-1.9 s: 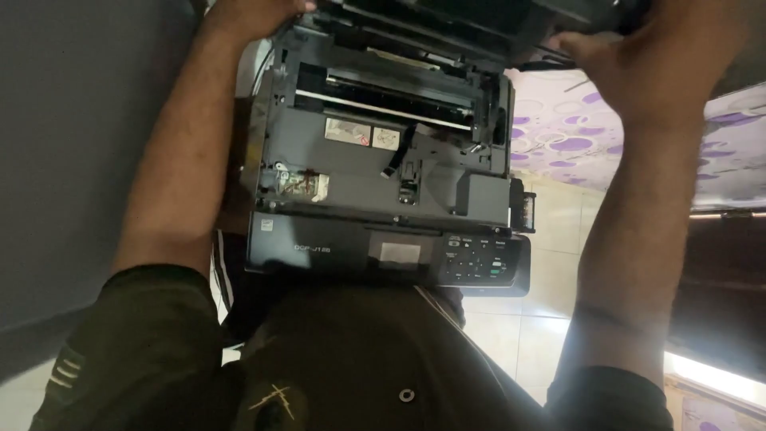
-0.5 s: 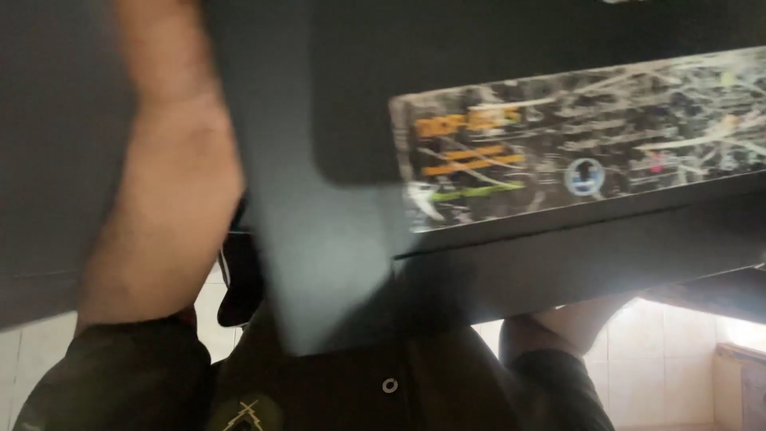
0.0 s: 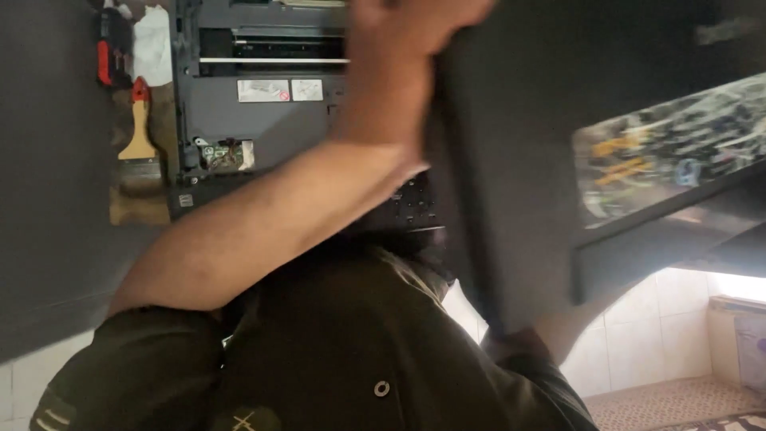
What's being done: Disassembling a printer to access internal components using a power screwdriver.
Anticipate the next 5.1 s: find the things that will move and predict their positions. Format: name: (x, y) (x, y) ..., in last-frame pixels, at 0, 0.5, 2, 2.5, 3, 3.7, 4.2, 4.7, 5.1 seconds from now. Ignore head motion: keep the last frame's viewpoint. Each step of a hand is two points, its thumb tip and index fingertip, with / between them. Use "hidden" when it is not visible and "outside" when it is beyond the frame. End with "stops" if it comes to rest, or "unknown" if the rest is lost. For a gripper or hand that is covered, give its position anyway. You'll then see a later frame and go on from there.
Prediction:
black Brother scanner lid unit: (622, 132) (730, 158) (513, 172) (502, 179) (515, 176) stops
red and black multi-bit screwdriver: (114, 48) (114, 48) (114, 48) (114, 48) (114, 48) (114, 48) (114, 48) (113, 81) (112, 106)
left hand: (476, 2)/outside (678, 87)/(672, 36) (381, 232)/(374, 183) (387, 224)/(384, 183) (370, 232)/(370, 198) (237, 187)/(211, 150) (123, 153)/(111, 131) (158, 99)/(152, 104) (129, 114)/(130, 123)

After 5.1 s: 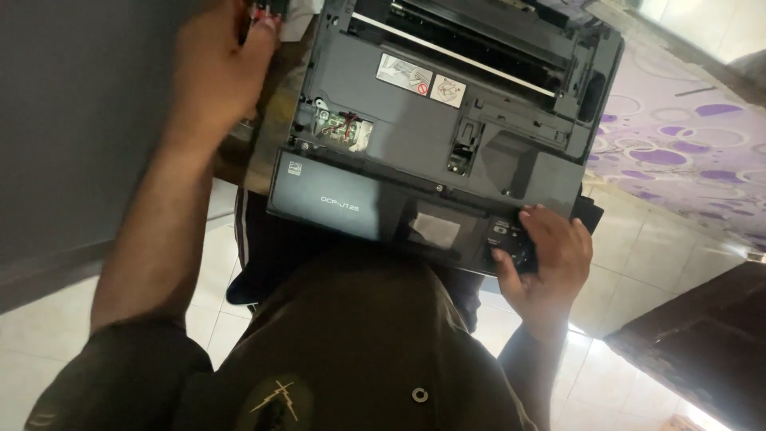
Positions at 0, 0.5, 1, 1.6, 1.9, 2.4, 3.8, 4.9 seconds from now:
red and black multi-bit screwdriver: (259, 17) (415, 163) (433, 188) (422, 183) (420, 169) (554, 141) (731, 191) (721, 237)
left hand: (263, 26)/(261, 37) (390, 144)/(408, 183) (419, 158)/(436, 192) (402, 158)/(441, 177) (417, 137)/(441, 164) (592, 174)/(595, 103) outside/(722, 199) (573, 225)/(571, 223)
right hand: (499, 250)/(521, 218) (475, 206)/(539, 174) (465, 185)/(460, 178) (467, 229)/(471, 239) (509, 191)/(529, 185) (544, 173)/(546, 165) (656, 194)/(662, 175) (677, 244)/(667, 212)

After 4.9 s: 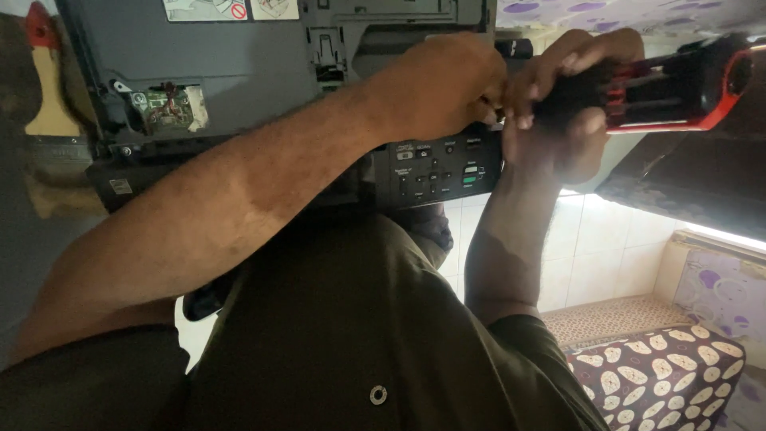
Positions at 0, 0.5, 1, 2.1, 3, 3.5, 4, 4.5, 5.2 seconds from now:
red and black multi-bit screwdriver: (634, 93) (635, 101) (611, 139) (632, 117) (639, 108) (639, 99) (628, 125) (634, 109) (645, 107)
left hand: (496, 120)/(494, 117) (495, 116)/(496, 117) (499, 131)/(520, 110) (515, 132)/(528, 119) (522, 136)/(524, 103) (518, 130)/(521, 115) (504, 131)/(519, 120) (510, 130)/(523, 115) (518, 134)/(511, 113)
right hand: (588, 120)/(575, 76) (588, 132)/(575, 77) (681, 166)/(671, 137) (653, 126)/(743, 69) (600, 98)/(732, 45) (599, 105)/(704, 35) (589, 124)/(686, 26) (589, 141)/(652, 46) (613, 105)/(697, 51)

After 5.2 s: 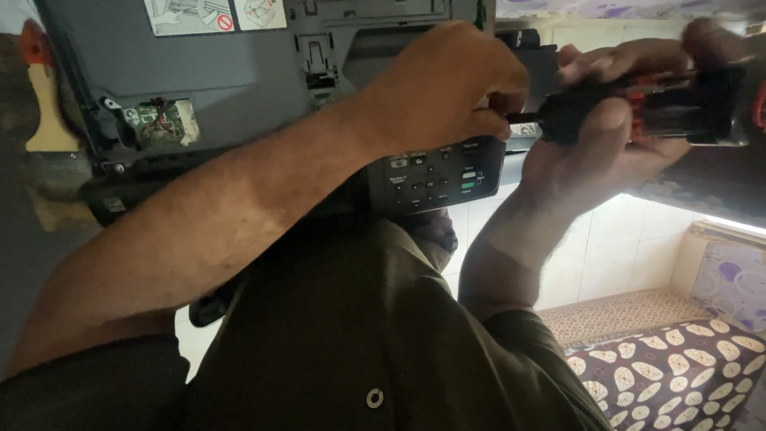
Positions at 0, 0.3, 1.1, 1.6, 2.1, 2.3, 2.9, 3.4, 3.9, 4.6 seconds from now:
red and black multi-bit screwdriver: (646, 110) (635, 149) (651, 139) (697, 172) (691, 164) (692, 162) (686, 159) (688, 157) (642, 162) (619, 169)
left hand: (516, 138)/(508, 116) (472, 125)/(478, 114) (466, 120)/(472, 116) (469, 112)/(476, 113) (472, 112)/(476, 110) (462, 100)/(461, 109) (472, 90)/(457, 108) (467, 104)/(466, 115) (460, 105)/(467, 120) (469, 103)/(469, 118)
right hand: (613, 109)/(702, 50) (573, 169)/(630, 105) (613, 156)/(646, 109) (691, 179)/(725, 145) (678, 164)/(698, 130) (678, 159)/(712, 133) (668, 157)/(703, 131) (667, 151)/(697, 128) (610, 167)/(648, 135) (582, 186)/(629, 137)

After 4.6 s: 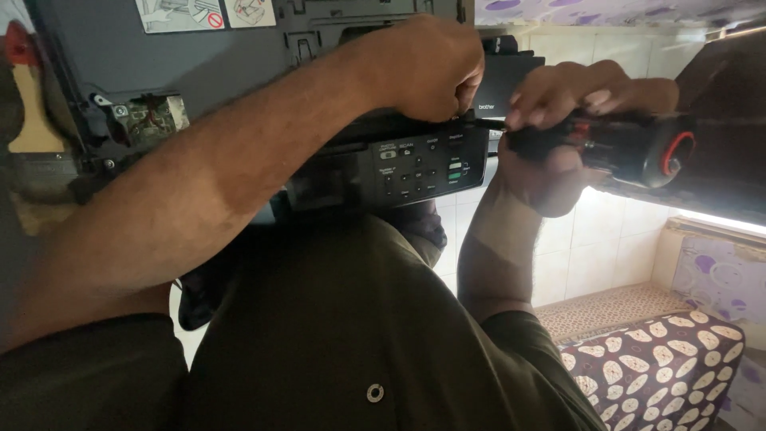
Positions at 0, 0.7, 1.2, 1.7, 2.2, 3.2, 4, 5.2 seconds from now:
red and black multi-bit screwdriver: (592, 141) (572, 100) (565, 76) (653, 91) (673, 151) (632, 110) (367, 94) (315, 138)
left hand: (452, 97)/(453, 112) (449, 100)/(453, 108) (460, 93)/(464, 95) (437, 89)/(433, 107) (441, 87)/(429, 101) (361, 102)/(384, 85) (323, 137)/(329, 134) (321, 142)/(321, 139)
right hand: (560, 159)/(600, 113) (590, 126)/(596, 40) (596, 122)/(570, 18) (712, 119)/(708, 33) (725, 188)/(735, 103) (695, 141)/(701, 57) (383, 128)/(364, 11) (309, 174)/(319, 77)

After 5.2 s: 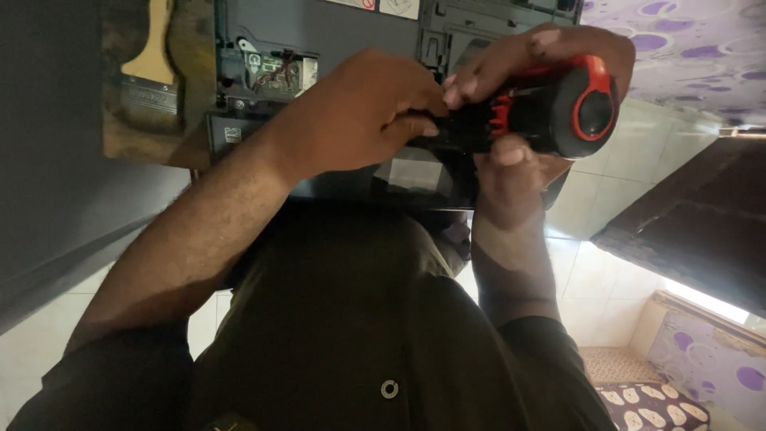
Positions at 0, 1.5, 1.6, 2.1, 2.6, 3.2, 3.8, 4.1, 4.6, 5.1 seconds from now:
red and black multi-bit screwdriver: (521, 113) (531, 108) (518, 106) (523, 100) (532, 112) (524, 115) (528, 85) (529, 94) (540, 113) (536, 99)
left hand: (438, 129)/(436, 127) (446, 126)/(425, 132) (447, 128)/(438, 126) (448, 130)/(440, 129) (457, 134)/(453, 120) (458, 143)/(434, 113) (456, 135)/(456, 117) (467, 146)/(443, 109) (455, 139)/(463, 122) (453, 137)/(445, 108)
right hand: (504, 144)/(548, 59) (547, 153)/(544, 66) (523, 148)/outside (504, 133)/outside (470, 127)/outside (471, 136)/(535, 71) (484, 103)/outside (468, 118)/(596, 5) (460, 120)/(551, 9) (460, 121)/(540, 6)

